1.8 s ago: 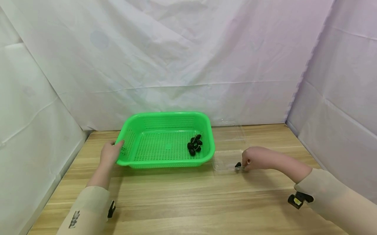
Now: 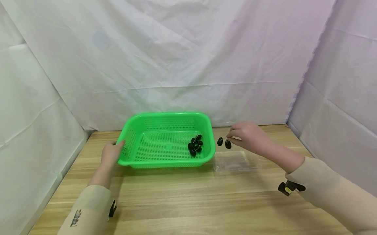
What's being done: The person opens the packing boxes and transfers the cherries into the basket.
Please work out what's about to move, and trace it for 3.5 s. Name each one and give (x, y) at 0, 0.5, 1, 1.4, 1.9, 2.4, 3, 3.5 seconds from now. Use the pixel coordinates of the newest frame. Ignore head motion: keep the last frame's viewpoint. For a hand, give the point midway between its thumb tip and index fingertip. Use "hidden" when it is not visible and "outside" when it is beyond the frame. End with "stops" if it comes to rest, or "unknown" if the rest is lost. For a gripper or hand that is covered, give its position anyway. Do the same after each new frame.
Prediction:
pair of dark cherries: (224, 143) (210, 142) (202, 148) (200, 153) (198, 155) stops
right hand: (229, 140) (214, 136) (204, 144) (201, 149) (199, 154) (198, 156) (198, 154) (202, 148)

